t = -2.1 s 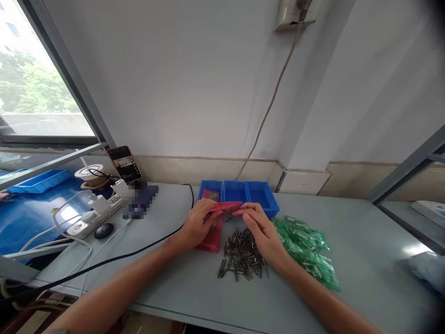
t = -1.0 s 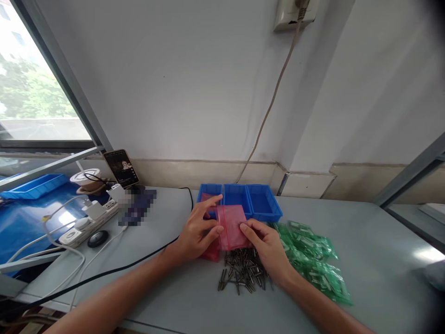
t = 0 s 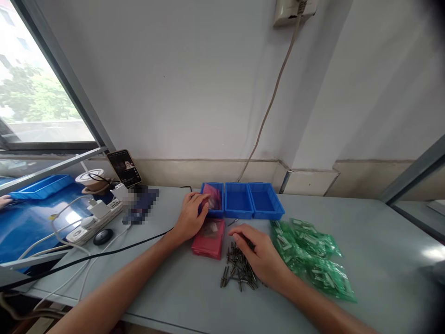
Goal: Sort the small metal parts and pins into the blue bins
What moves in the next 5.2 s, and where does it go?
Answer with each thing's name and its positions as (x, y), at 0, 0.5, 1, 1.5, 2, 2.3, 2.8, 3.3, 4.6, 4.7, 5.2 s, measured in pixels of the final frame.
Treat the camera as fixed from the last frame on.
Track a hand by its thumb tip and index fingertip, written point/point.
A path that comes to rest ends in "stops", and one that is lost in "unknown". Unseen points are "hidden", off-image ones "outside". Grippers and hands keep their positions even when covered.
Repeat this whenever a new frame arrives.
pink plastic bag of small metal parts: (209, 236) (209, 236) (207, 237) (227, 227) (229, 222) (235, 223) (226, 214) (229, 219) (232, 221) (231, 222) (228, 224)
left hand: (207, 203)/(211, 196) (208, 205)/(212, 201) (211, 207)/(213, 199) (216, 221)/(225, 213) (222, 225)/(224, 228) (221, 248)/(232, 230) (211, 231)/(227, 214) (219, 227)/(226, 217) (216, 229)/(231, 218) (220, 228)/(230, 217) (224, 224)/(220, 226)
right hand: (236, 235)/(229, 238) (233, 243)/(222, 240) (228, 256)/(214, 253) (243, 224)/(231, 218) (239, 222)/(244, 240) (248, 215)/(248, 234) (244, 222)/(229, 222) (241, 227)/(234, 219) (247, 219)/(241, 221) (245, 222)/(239, 220) (243, 221)/(243, 227)

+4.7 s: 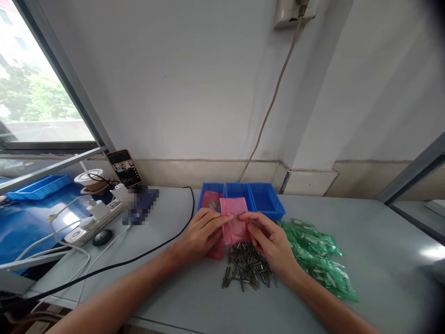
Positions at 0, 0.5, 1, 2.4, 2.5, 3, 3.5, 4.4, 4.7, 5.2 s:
pink plastic bag of small metal parts: (235, 221) (233, 224) (242, 226) (234, 208) (234, 210) (232, 223) (221, 208) (212, 200) stops
left hand: (221, 228)/(232, 217) (225, 224)/(222, 226) (224, 235)/(233, 223) (223, 229)/(234, 220) (219, 227)/(232, 218) (222, 221)/(225, 220) (215, 211)/(223, 204) (211, 203)/(210, 201) stops
right hand: (247, 222)/(240, 220) (244, 221)/(245, 227) (247, 217)/(248, 228) (258, 211)/(245, 217) (258, 212)/(244, 214) (241, 223)/(241, 228) (245, 217)/(243, 215) (240, 224)/(235, 226) (232, 241)/(222, 245) (232, 245)/(222, 244)

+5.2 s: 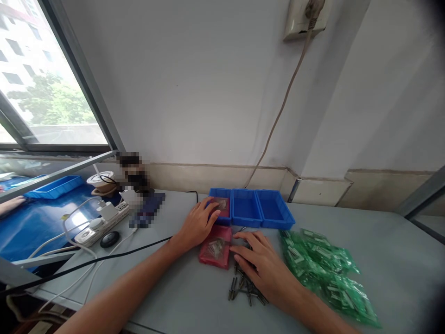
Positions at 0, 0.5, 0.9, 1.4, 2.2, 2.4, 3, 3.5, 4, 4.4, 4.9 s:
pink plastic bag of small metal parts: (216, 246) (216, 246) (218, 246) (238, 239) (242, 234) stops
left hand: (217, 212)/(219, 204) (220, 216)/(219, 205) (219, 213)/(217, 199) (226, 229)/(233, 223) (232, 238)/(238, 234) (234, 241)/(238, 231) (230, 239)/(235, 236) (229, 235)/(236, 230) stops
right hand: (239, 255)/(229, 252) (238, 257)/(226, 250) (236, 262)/(220, 251) (251, 232)/(241, 228) (248, 236)/(243, 236) (249, 236)/(245, 236) (250, 236)/(248, 242) (251, 235)/(250, 231) (250, 237)/(246, 236) (250, 238)/(243, 237) (252, 236)/(246, 240)

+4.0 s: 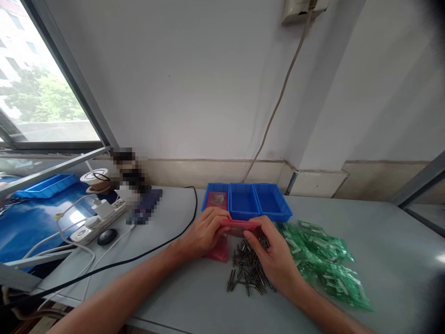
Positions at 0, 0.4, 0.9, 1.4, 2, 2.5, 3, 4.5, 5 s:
pink plastic bag of small metal parts: (240, 227) (240, 228) (241, 228) (242, 227) (242, 227) (242, 227) (241, 226) (240, 216) (248, 229)
left hand: (228, 229)/(233, 223) (229, 231)/(232, 224) (228, 232)/(232, 226) (225, 229)/(233, 226) (227, 230)/(233, 226) (227, 229)/(233, 225) (226, 229)/(238, 224) (217, 224)/(234, 212) (232, 241)/(235, 232)
right hand: (248, 231)/(244, 230) (248, 231)/(241, 230) (250, 229)/(244, 233) (250, 228)/(245, 228) (249, 228)/(245, 232) (250, 228)/(246, 234) (251, 221)/(252, 212) (263, 217)/(246, 217) (253, 219)/(255, 231)

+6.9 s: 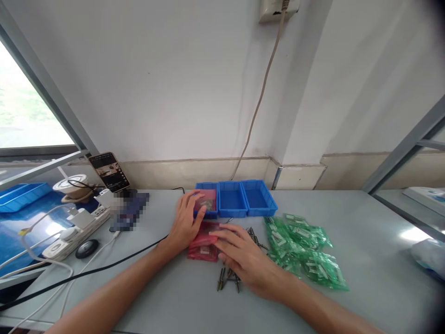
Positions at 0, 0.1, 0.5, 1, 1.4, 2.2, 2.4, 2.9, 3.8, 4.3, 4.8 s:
pink plastic bag of small metal parts: (207, 235) (210, 227) (221, 223) (216, 222) (225, 212) (228, 225) (234, 227) (227, 216) (235, 232) (234, 231) (230, 211)
left hand: (204, 207)/(205, 196) (204, 207)/(201, 192) (211, 224)/(217, 224) (210, 216)/(214, 226) (209, 229)/(225, 218) (218, 238)/(215, 237) (221, 251)/(222, 238) (211, 229)/(225, 219) (225, 256)/(222, 236) (219, 244)/(222, 229) (219, 246)/(224, 223)
right hand: (222, 255)/(207, 244) (230, 240)/(213, 228) (229, 233)/(223, 230) (235, 238)/(219, 233) (243, 220)/(229, 216) (237, 218)/(239, 230) (240, 216)/(245, 232) (246, 213)/(236, 222) (243, 215)/(250, 230) (242, 217)/(240, 231) (250, 208)/(236, 221)

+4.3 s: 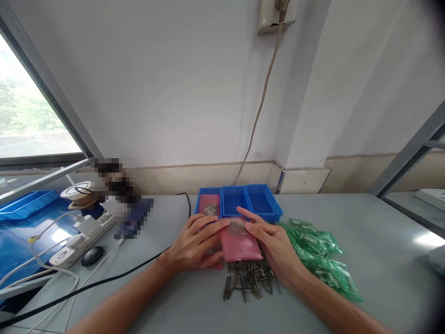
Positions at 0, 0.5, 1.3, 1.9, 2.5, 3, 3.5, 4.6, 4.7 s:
pink plastic bag of small metal parts: (240, 238) (235, 218) (232, 227) (231, 233) (237, 231) (236, 241) (235, 239) (237, 226) (234, 227)
left hand: (224, 251)/(227, 236) (224, 253)/(228, 229) (217, 236)/(224, 231) (218, 236)/(220, 233) (222, 254)/(224, 237) (222, 276)/(224, 244) (222, 277)/(226, 238) (225, 239)/(231, 236) (227, 239)/(225, 233)
right hand: (246, 223)/(245, 238) (254, 214)/(241, 227) (254, 219)/(243, 225) (241, 230)/(241, 234) (246, 224)/(248, 233) (242, 226)/(240, 233) (242, 227)/(238, 233) (241, 227)/(242, 224) (240, 230)/(241, 234)

